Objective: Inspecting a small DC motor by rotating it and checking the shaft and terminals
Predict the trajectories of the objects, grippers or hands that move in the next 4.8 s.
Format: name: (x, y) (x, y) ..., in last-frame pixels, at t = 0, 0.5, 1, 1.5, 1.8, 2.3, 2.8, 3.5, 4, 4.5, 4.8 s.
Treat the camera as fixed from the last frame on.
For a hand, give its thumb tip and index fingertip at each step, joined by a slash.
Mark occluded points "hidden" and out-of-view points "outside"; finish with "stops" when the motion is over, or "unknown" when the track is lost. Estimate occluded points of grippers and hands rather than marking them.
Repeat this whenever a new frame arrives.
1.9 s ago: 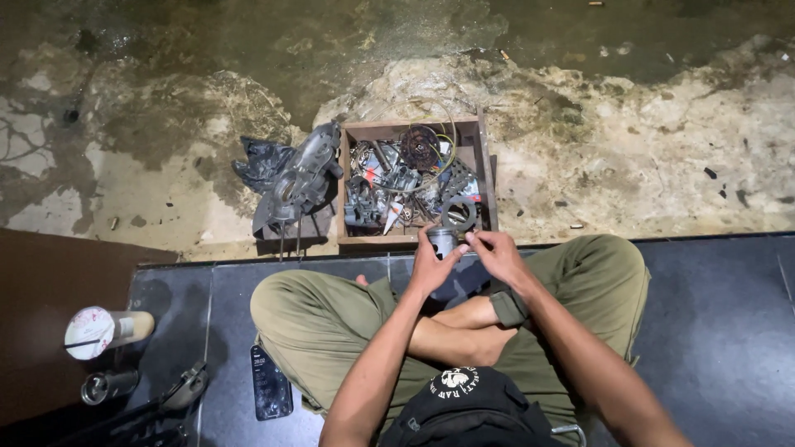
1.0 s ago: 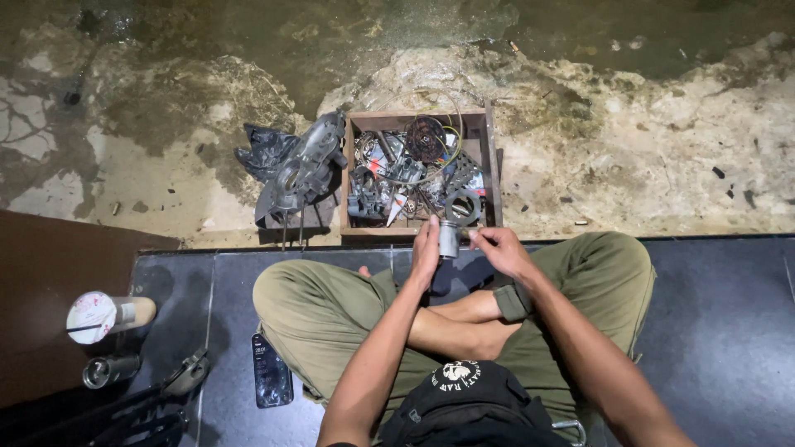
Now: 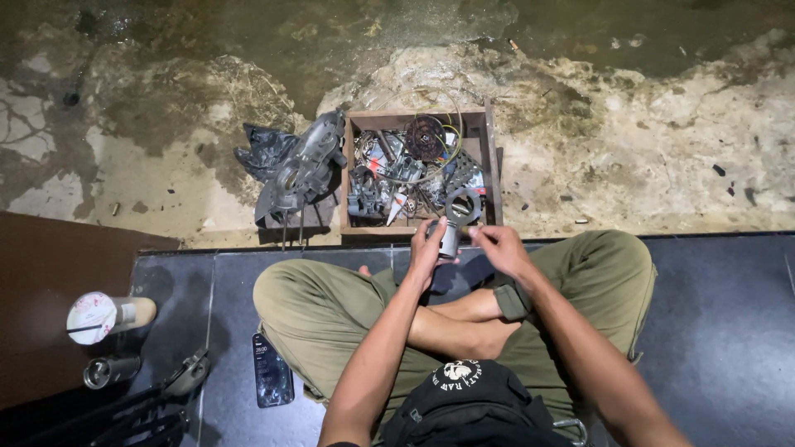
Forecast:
small yellow-handled tool: (470, 231) (469, 229) (467, 231) (464, 233) (462, 245) (461, 246) (464, 236) (465, 235) (465, 236) stops
right hand: (472, 232)/(471, 245) (473, 229)/(472, 243) (470, 232)/(469, 246) (468, 236)/(468, 249) (464, 245)/(465, 257) (465, 246)/(466, 258) (467, 236)/(468, 250) (467, 231)/(468, 246) (466, 236)/(465, 249) (465, 237)/(466, 252) (465, 242)/(468, 256)

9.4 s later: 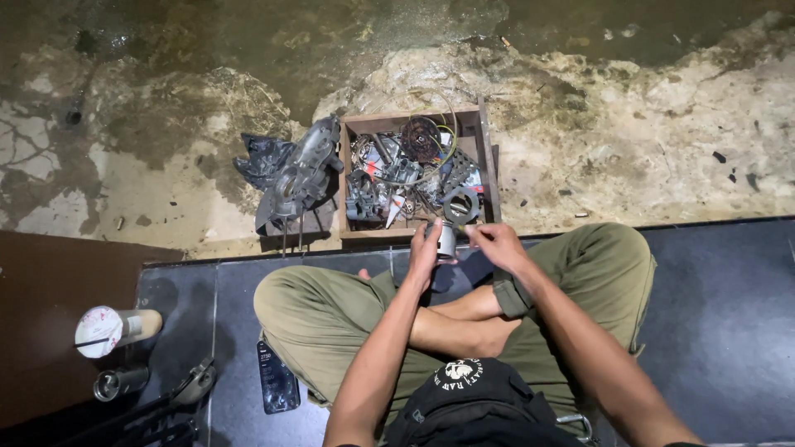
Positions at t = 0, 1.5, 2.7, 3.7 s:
right hand: (466, 229)/(468, 245) (461, 246)/(464, 259) (463, 238)/(467, 255) (465, 239)/(472, 257)

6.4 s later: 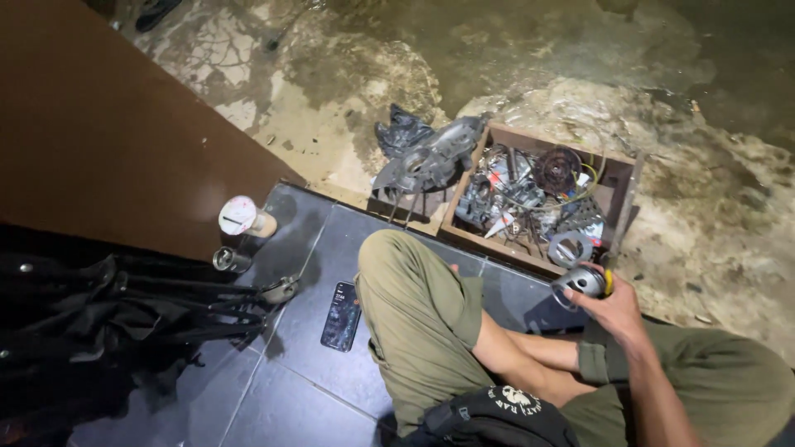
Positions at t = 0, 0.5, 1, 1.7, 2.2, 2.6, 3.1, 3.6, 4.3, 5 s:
silver metal piston: (579, 286) (582, 274) (557, 276) stops
small yellow-handled tool: (609, 281) (604, 271) (591, 260) (562, 277) (569, 271) (561, 277) (562, 276) (567, 270) stops
right hand: (565, 294)/(582, 263) (558, 292)/(581, 257) (573, 276)/(589, 244) (569, 276)/(570, 275) (572, 275)/(572, 274) (569, 273)/(569, 274) (567, 277)/(567, 277) (568, 276)/(568, 278) (569, 272)/(568, 275) (574, 272)/(570, 278)

